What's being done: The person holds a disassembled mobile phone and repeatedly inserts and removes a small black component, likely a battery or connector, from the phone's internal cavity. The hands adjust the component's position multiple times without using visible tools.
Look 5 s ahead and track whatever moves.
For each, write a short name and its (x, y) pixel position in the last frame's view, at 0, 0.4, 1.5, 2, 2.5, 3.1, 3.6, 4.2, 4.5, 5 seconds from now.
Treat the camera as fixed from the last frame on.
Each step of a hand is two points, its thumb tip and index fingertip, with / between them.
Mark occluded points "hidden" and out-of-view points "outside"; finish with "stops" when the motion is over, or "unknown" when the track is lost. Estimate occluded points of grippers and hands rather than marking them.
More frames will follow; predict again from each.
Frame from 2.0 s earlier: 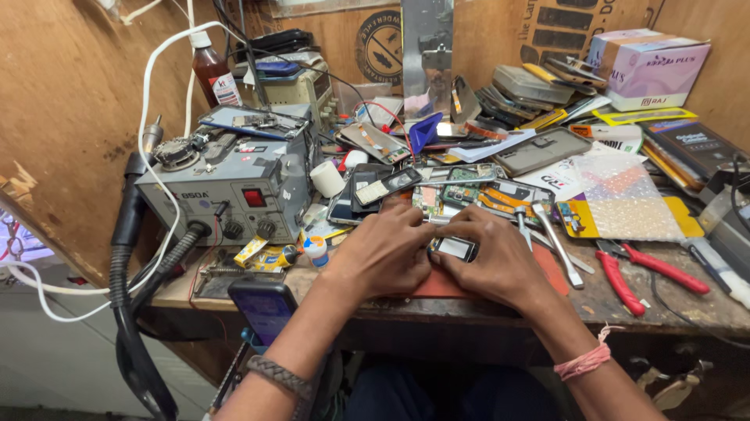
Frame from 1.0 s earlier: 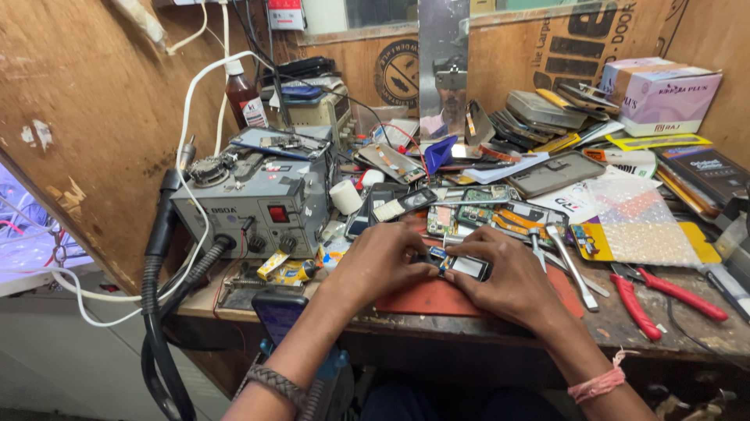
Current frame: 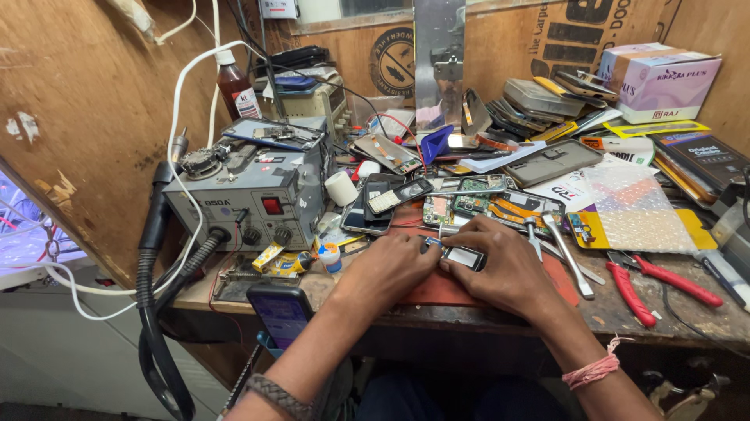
small black plastic cover piece: (423, 247) (421, 246) (415, 242) (403, 239) (395, 250) (403, 255) (404, 260) (405, 254) (398, 251) (397, 248)
left hand: (417, 260)/(421, 250) (430, 248)/(435, 234) (412, 246)/(410, 237) (404, 246)/(398, 225) (406, 257)/(400, 242) (421, 259)/(401, 252) (416, 261)/(412, 254) (416, 259)/(411, 255) (405, 251)/(407, 250) (412, 250)/(412, 247)
right hand: (449, 268)/(448, 245) (451, 267)/(448, 245) (446, 262)/(445, 230) (451, 262)/(448, 233) (453, 263)/(449, 235) (449, 266)/(443, 239) (451, 268)/(444, 244) (453, 272)/(443, 248) stops

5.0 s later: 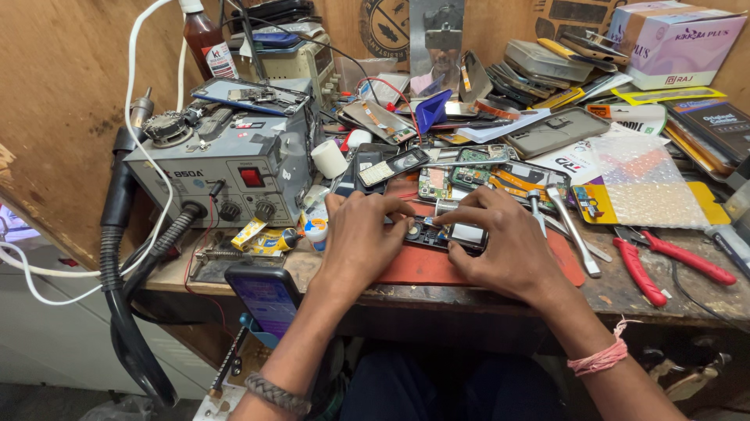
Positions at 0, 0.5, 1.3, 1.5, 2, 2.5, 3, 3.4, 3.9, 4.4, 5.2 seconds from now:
left hand: (407, 222)/(407, 218) (398, 221)/(408, 209) (406, 218)/(397, 214) (404, 210)/(396, 203) (408, 203)/(403, 203) (409, 199)/(409, 188) (408, 202)/(412, 187) (410, 204)/(410, 192) (411, 203)/(411, 189) (409, 204)/(411, 191) (409, 218)/(403, 215)

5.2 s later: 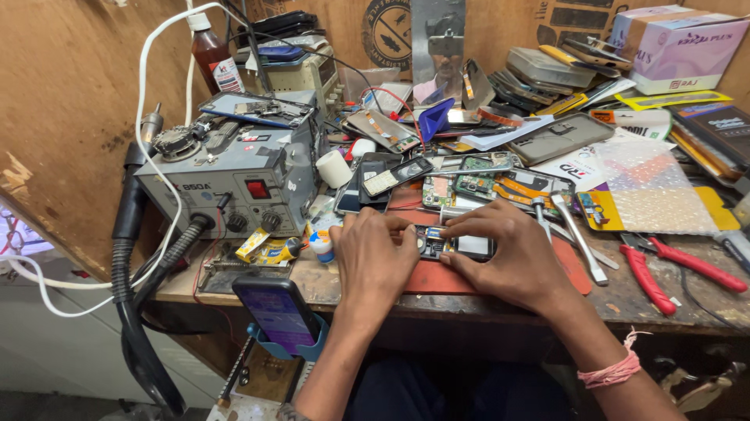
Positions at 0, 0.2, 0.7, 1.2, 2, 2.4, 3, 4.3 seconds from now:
small black plastic cover piece: hidden hidden hidden hidden (387, 230) (378, 223) (401, 217) (413, 236)
left hand: (410, 230)/(404, 227) (410, 229)/(404, 230) (409, 232)/(410, 226) (409, 230)/(408, 228) (372, 221)/(382, 220) (366, 236)/(390, 215) (400, 230)/(405, 194) (401, 251)/(403, 223)

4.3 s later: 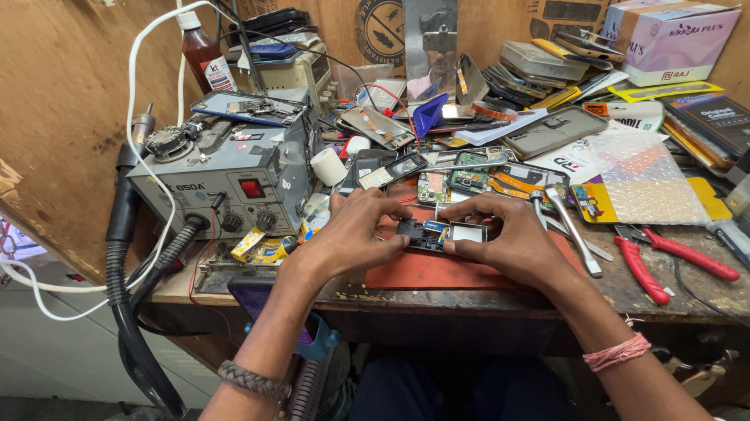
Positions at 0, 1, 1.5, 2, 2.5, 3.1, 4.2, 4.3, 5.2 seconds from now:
disassembled black keypad phone: (443, 237) (443, 237) (443, 237) (445, 236) (444, 237) (446, 237) (447, 234) (449, 230) (452, 220)
small black plastic cover piece: (409, 230) (410, 230) (412, 231) (413, 230) (416, 233) (417, 232) (417, 226) (419, 221) (423, 210)
left hand: (398, 245)/(399, 218) (415, 246)/(409, 219) (414, 245)/(413, 221) (416, 246)/(414, 219) (411, 236)/(409, 204) (417, 242)/(414, 219) (419, 239)/(410, 208) (420, 235)/(411, 208) (425, 220)/(417, 195)
right hand: (448, 249)/(443, 217) (448, 249)/(443, 217) (447, 249)/(442, 217) (445, 246)/(441, 215) (447, 250)/(441, 219) (447, 249)/(440, 218) (447, 252)/(440, 211) (451, 251)/(446, 210) (454, 241)/(453, 200)

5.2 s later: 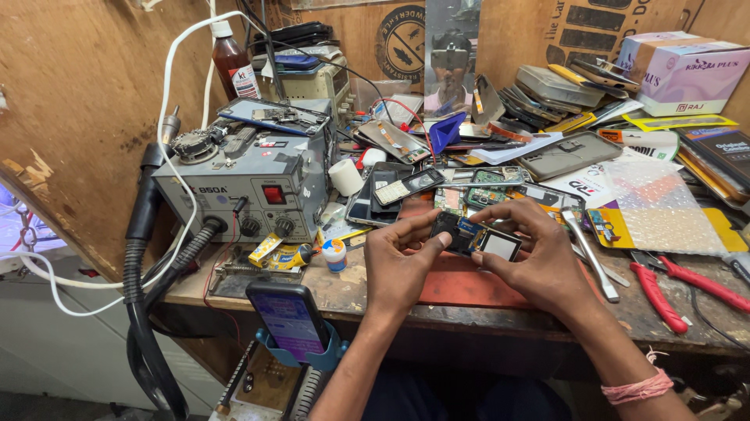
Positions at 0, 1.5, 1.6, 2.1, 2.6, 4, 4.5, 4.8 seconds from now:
small black plastic cover piece: (445, 226) (449, 242) (448, 241) (417, 240) (408, 244) (419, 237) stops
left hand: (448, 236)/(440, 211) (442, 254)/(451, 218) (440, 255)/(448, 223) (405, 225)/(410, 210) (438, 227)/(436, 217) stops
right hand: (475, 259)/(476, 218) (471, 249)/(470, 229) (473, 247)/(474, 228) (473, 244)/(477, 226) (469, 248)/(473, 229) (468, 249)/(468, 228) (466, 250)/(468, 229) (461, 248)/(464, 224)

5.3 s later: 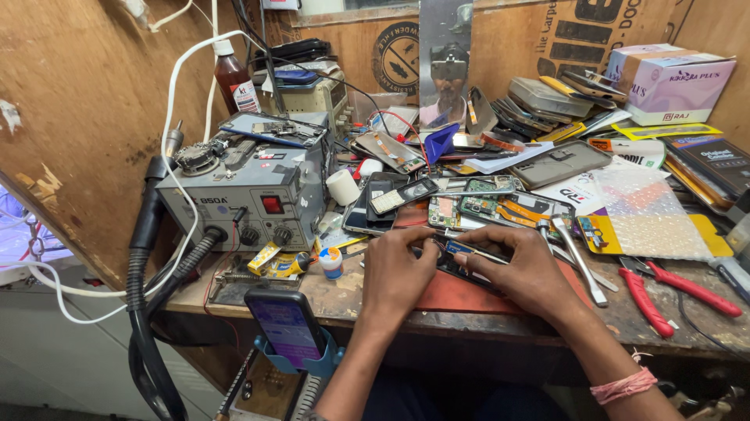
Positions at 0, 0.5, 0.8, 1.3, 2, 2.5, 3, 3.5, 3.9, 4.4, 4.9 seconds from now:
small black plastic cover piece: (417, 250) (415, 251) (414, 251) (417, 251) (416, 252) (411, 253) (409, 250) (410, 251) (401, 246) (407, 245) (410, 244)
left hand: (430, 238)/(430, 226) (430, 238)/(429, 228) (429, 239)/(429, 230) (434, 243)/(430, 230) (430, 239)/(429, 227) (429, 241)/(429, 230) (425, 243)/(427, 238) (426, 242)/(428, 237) (417, 234)/(420, 223) (387, 238)/(393, 234) (405, 259)/(409, 236)
right hand: (458, 260)/(458, 241) (458, 261)/(457, 240) (461, 262)/(461, 243) (456, 263)/(455, 240) (459, 261)/(458, 240) (459, 261)/(460, 239) (449, 280)/(456, 239) (459, 260)/(456, 244) stops

